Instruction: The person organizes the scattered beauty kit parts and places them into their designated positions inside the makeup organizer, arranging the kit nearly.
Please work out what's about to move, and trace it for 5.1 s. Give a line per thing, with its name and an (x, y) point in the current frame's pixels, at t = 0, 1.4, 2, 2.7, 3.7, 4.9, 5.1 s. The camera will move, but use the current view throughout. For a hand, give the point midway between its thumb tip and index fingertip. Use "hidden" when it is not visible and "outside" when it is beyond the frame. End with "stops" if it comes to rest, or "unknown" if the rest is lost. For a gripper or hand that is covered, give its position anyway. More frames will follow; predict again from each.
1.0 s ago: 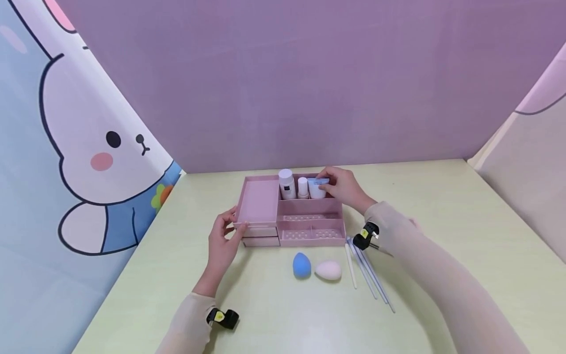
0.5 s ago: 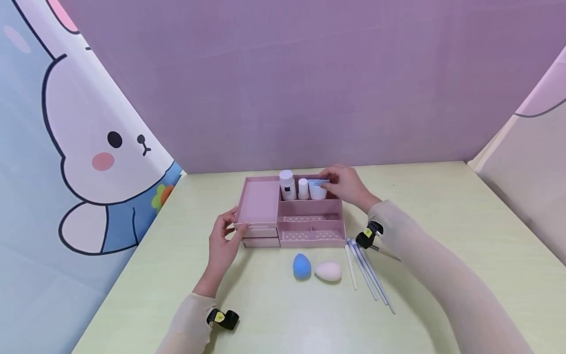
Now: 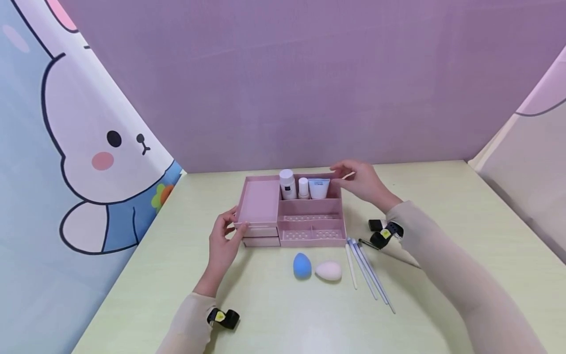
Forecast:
pink BB cream tube with black cap: (377, 225) (377, 225) (377, 225) (396, 226) (384, 214) (373, 197) (365, 190)
right hand: (331, 175) (396, 205) (408, 226) (413, 230) (400, 202) (376, 174) (367, 167)

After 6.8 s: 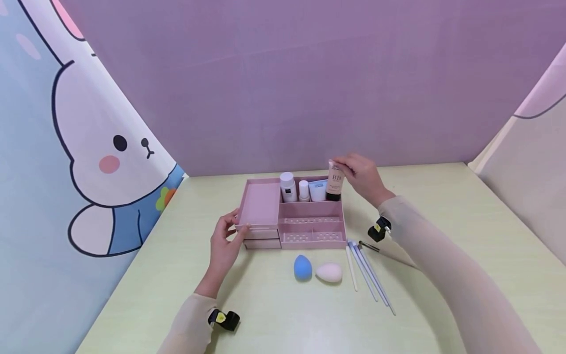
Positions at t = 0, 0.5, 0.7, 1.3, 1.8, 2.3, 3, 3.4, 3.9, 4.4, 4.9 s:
pink BB cream tube with black cap: (335, 181) (334, 183) (334, 187) (333, 192) stops
right hand: (333, 164) (332, 172) (330, 176) (329, 187) (329, 187) (343, 187) (367, 222) (377, 247) (382, 256) (383, 254) (381, 240)

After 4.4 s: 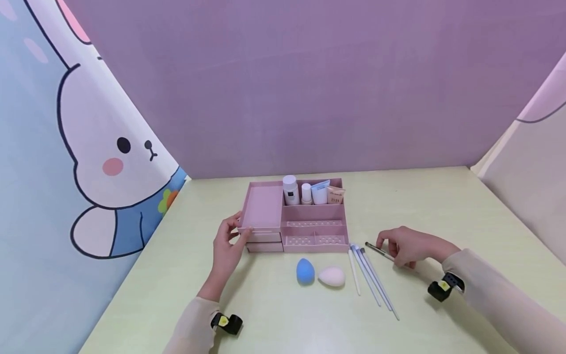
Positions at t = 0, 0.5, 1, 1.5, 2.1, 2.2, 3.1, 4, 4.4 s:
beige makeup brush with dark metal tip: (397, 262) (398, 253) (374, 230) (336, 221) (299, 215) (293, 215) (259, 198) (249, 207) (248, 206)
right hand: (386, 258) (384, 244) (363, 222) (327, 210) (292, 203) (286, 201) (261, 187) (254, 195) (258, 194)

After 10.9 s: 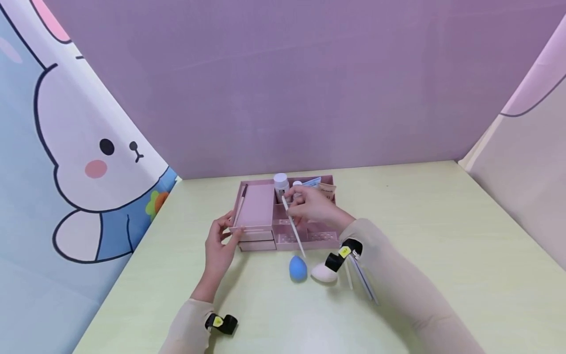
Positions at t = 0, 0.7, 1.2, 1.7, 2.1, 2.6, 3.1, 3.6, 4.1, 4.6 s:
white makeup brush with gray bristles: (294, 225) (266, 209) (251, 197) (249, 195) (246, 199) stops
right hand: (284, 206) (262, 191) (253, 178) (253, 178) (251, 183) (250, 186) (254, 187) (270, 192) (295, 204) (324, 214)

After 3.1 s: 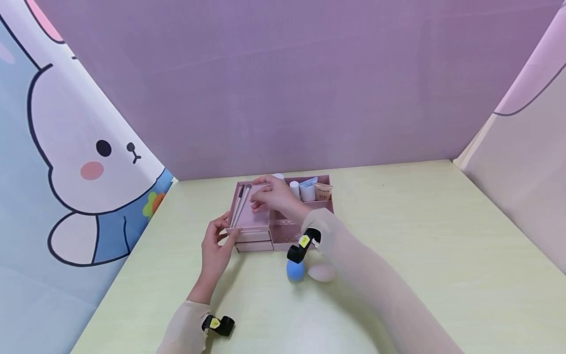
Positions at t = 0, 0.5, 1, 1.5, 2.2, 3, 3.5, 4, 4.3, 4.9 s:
pale blue makeup brush: (360, 278) (360, 278) (360, 278) (360, 278) (360, 278) (364, 269) (366, 268) (367, 265) (364, 263) (349, 250)
right hand: (251, 190) (267, 196) (293, 208) (322, 218) (350, 250) (353, 259) (355, 258) (356, 255) (353, 252) (340, 241)

